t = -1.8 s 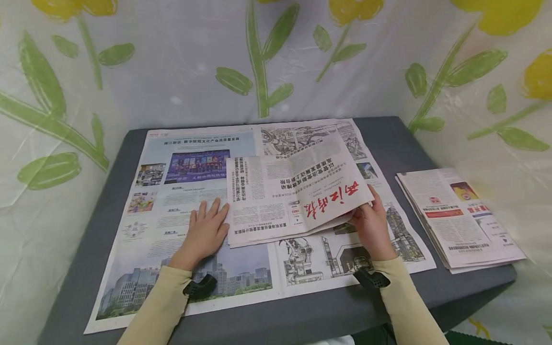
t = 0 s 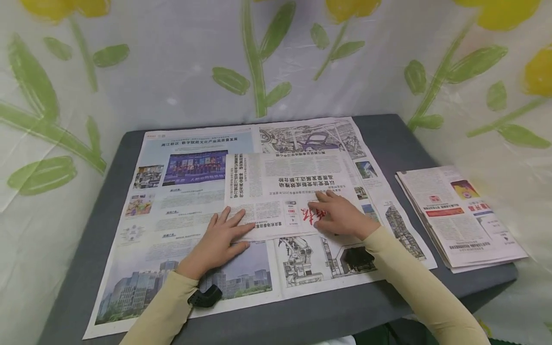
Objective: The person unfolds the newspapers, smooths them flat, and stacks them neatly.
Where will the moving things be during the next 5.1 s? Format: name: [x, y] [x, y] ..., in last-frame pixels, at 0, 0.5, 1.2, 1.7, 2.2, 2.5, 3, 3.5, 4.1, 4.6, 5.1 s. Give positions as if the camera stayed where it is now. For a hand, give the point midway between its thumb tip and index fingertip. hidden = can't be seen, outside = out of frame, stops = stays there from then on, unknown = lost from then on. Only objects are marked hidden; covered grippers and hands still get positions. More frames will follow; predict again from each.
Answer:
newspaper with red masthead and flower photos: [292, 192] [290, 192] [289, 193] [284, 192] [283, 190] [280, 189] [280, 187] [280, 186] [280, 185] [280, 187] [312, 180]
left hand: [247, 233] [223, 211] [253, 234] [240, 200] [240, 170] [239, 167] [229, 204] [225, 226] [224, 226] [225, 226] [229, 226]
right hand: [306, 212] [294, 233] [299, 196] [292, 209] [264, 227] [254, 226] [254, 226] [253, 226] [255, 221] [281, 197] [349, 177]

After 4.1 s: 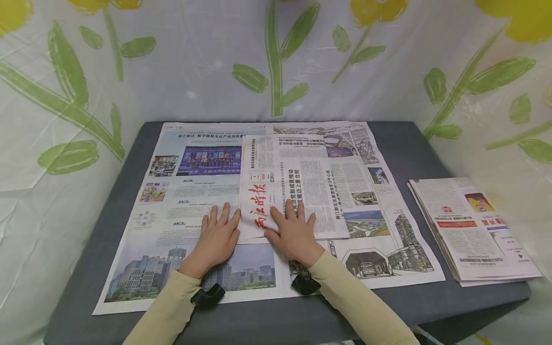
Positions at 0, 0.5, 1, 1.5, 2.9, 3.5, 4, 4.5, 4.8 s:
newspaper with red masthead and flower photos: [291, 184] [291, 185] [323, 181] [332, 186] [302, 189] [310, 187] [303, 191] [279, 196] [289, 194]
left hand: [233, 220] [235, 219] [238, 220] [230, 219] [220, 201] [248, 181] [247, 183] [249, 231] [262, 250]
right hand: [264, 217] [291, 195] [361, 180] [392, 193] [389, 196] [309, 225] [308, 223] [318, 205] [318, 193]

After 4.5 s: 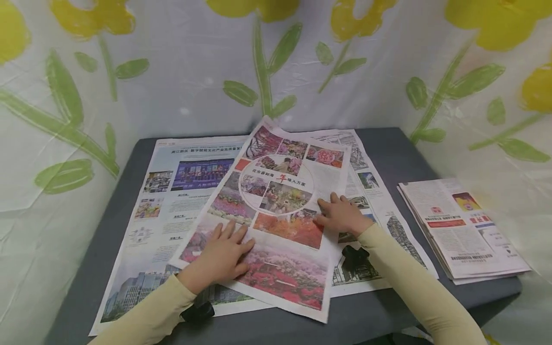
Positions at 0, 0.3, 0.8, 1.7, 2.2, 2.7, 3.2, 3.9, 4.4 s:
newspaper with red masthead and flower photos: [272, 209] [282, 205] [283, 205] [282, 207] [282, 207] [282, 207] [282, 207] [283, 207] hidden
left hand: [248, 250] [266, 267] [274, 266] [209, 224] stops
right hand: [310, 209] [307, 199] [307, 194] [304, 193] [229, 238] [216, 256] [219, 249] [233, 221] unknown

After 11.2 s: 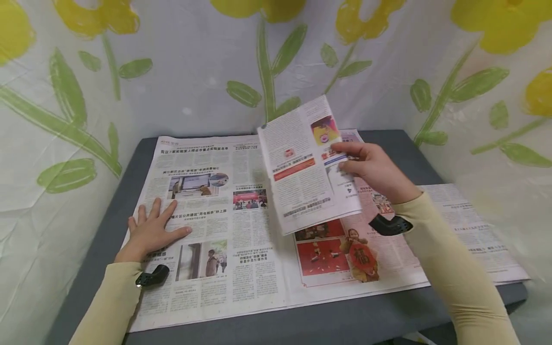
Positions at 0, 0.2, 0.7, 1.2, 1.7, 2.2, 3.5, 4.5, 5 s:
folded newspaper with red banner and colorful ad: [309, 166] [281, 192] [282, 206] [282, 206] [281, 206] [281, 206] [284, 205] [319, 198] [319, 202]
right hand: [330, 159] [304, 184] [300, 202] [282, 203] [250, 235] unknown

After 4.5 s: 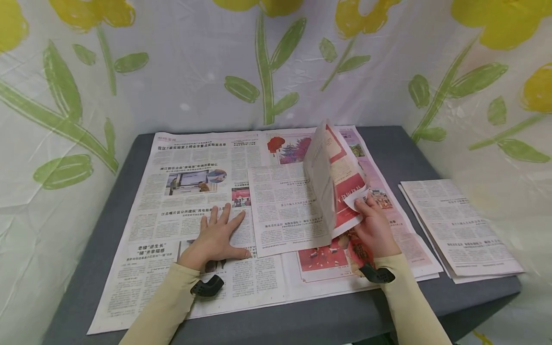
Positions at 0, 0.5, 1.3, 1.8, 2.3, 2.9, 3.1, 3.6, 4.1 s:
folded newspaper with red banner and colorful ad: [317, 195] [318, 198] [319, 204] [316, 205] [316, 204] [308, 203] [300, 201] [287, 200] [280, 200]

